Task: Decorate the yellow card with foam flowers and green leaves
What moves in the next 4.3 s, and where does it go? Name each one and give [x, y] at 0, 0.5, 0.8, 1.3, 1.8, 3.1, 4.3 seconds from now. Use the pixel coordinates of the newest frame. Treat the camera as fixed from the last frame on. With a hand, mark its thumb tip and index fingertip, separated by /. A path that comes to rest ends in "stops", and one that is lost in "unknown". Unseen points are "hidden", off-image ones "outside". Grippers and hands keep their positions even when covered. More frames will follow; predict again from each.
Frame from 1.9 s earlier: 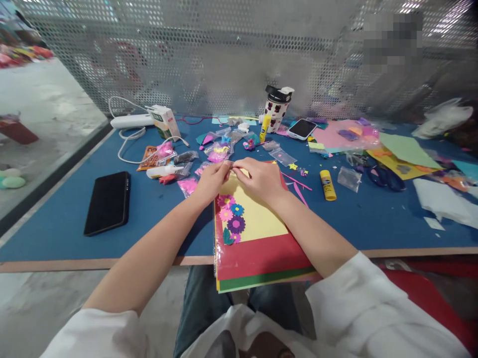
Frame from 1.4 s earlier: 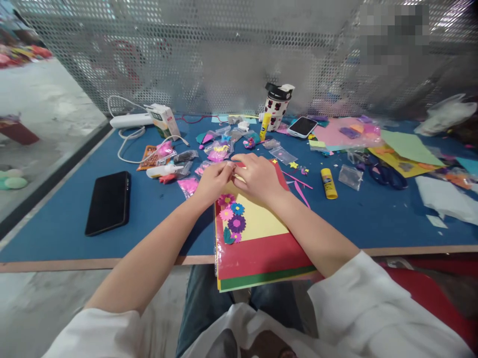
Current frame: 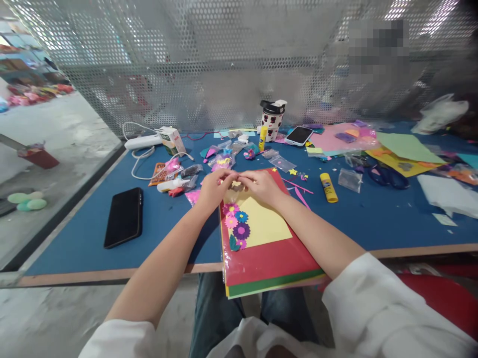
left hand: [235, 175]/[238, 177] [200, 140]/[197, 129] [206, 147]/[202, 143] [196, 140]/[192, 139] [194, 141]/[192, 141] [232, 211]/[240, 203] [229, 206]/[236, 197]
right hand: [239, 178]/[235, 181] [248, 165]/[245, 158] [246, 171]/[241, 162] [246, 174]/[239, 164] [244, 176]/[239, 167] [257, 226]/[258, 229] [257, 238]/[253, 220]

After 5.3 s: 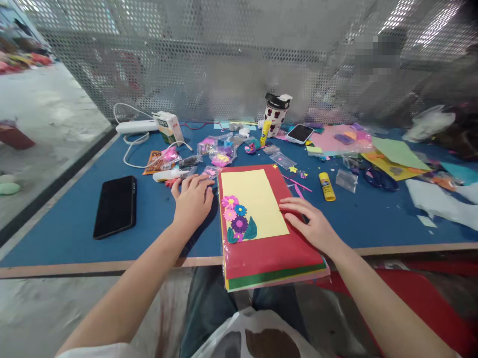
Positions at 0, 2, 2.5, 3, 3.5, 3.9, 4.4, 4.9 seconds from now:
right hand: [287, 215]/[279, 209] [285, 216]/[280, 201] [285, 222]/[279, 203] [285, 225]/[276, 206] [272, 227]/[259, 221] [259, 230]/[251, 221] [258, 232]/[252, 224] [259, 240]/[256, 234]

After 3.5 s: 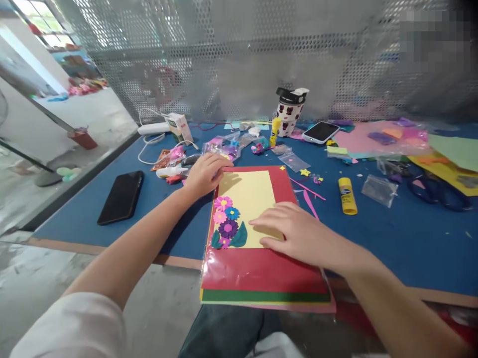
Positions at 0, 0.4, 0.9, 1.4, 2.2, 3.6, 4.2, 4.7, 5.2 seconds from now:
green foam leaf: [240, 237] [240, 237] [240, 243] [240, 247] [239, 239] [239, 242] [241, 237] [262, 240] [263, 240]
left hand: [223, 170]/[232, 167] [216, 167]/[227, 164] [222, 175]/[225, 171] [223, 176]/[227, 172] [224, 177]/[228, 171] [224, 177]/[227, 171] [224, 177]/[227, 171] [224, 175]/[231, 164] [230, 185]/[233, 176]
right hand: [261, 238]/[248, 229] [248, 239]/[242, 228] [247, 241]/[243, 231] [245, 251]/[244, 243] [242, 246]/[242, 236] [246, 237]/[249, 238] [250, 231]/[251, 232] [266, 239]/[254, 230] [262, 244]/[269, 238]

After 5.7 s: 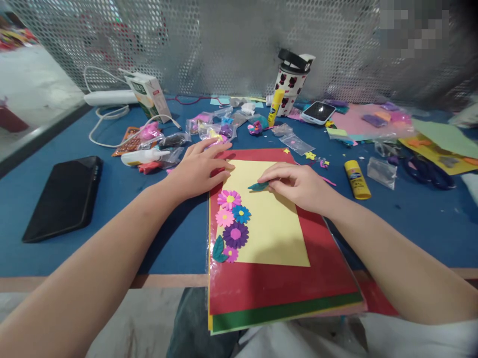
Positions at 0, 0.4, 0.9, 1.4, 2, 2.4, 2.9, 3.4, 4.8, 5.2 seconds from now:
yellow card with foam flowers: [261, 209] [261, 209] [261, 209] [261, 209] [261, 209] [261, 209] [261, 209] [272, 205] [254, 134] [250, 146]
green foam leaf: [259, 186] [265, 178] [276, 179] [276, 176] [290, 150] [295, 146] [289, 149] stops
left hand: [228, 173]/[232, 169] [228, 174]/[232, 172] [228, 176]/[231, 173] [227, 172]/[227, 169] [212, 153]/[219, 148] [217, 162]/[218, 158] [230, 172]/[224, 170] [229, 150]/[222, 132] [221, 137]/[229, 135] [210, 132]/[226, 136]
right hand: [269, 183]/[257, 184] [274, 173]/[263, 172] [283, 172]/[278, 169] [273, 181]/[280, 176] [282, 155]/[294, 166] [288, 150]/[292, 133] [265, 186]/[266, 169] [288, 148]/[293, 147] [277, 155]/[271, 149] [276, 161]/[270, 147]

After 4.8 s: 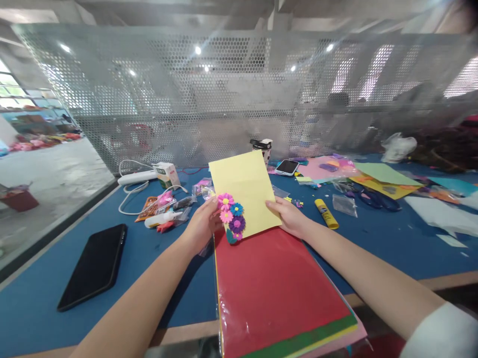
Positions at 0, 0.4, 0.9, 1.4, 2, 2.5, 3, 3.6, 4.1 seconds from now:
yellow card with foam flowers: [243, 195] [243, 202] [245, 218] [253, 227] [261, 217] [263, 235] stops
left hand: [224, 199]/[229, 196] [217, 196]/[227, 197] [218, 202]/[220, 196] [221, 203]/[224, 197] [216, 199]/[228, 205] [221, 216]/[228, 213] [231, 230]/[233, 231] [231, 229]/[233, 229] [224, 219]/[233, 217]
right hand: [263, 204]/[259, 200] [263, 209]/[258, 199] [266, 206]/[261, 197] [265, 210]/[264, 212] [267, 205]/[266, 203] [270, 202]/[267, 198] [258, 220]/[254, 221] [259, 220]/[254, 222] [259, 227]/[252, 225]

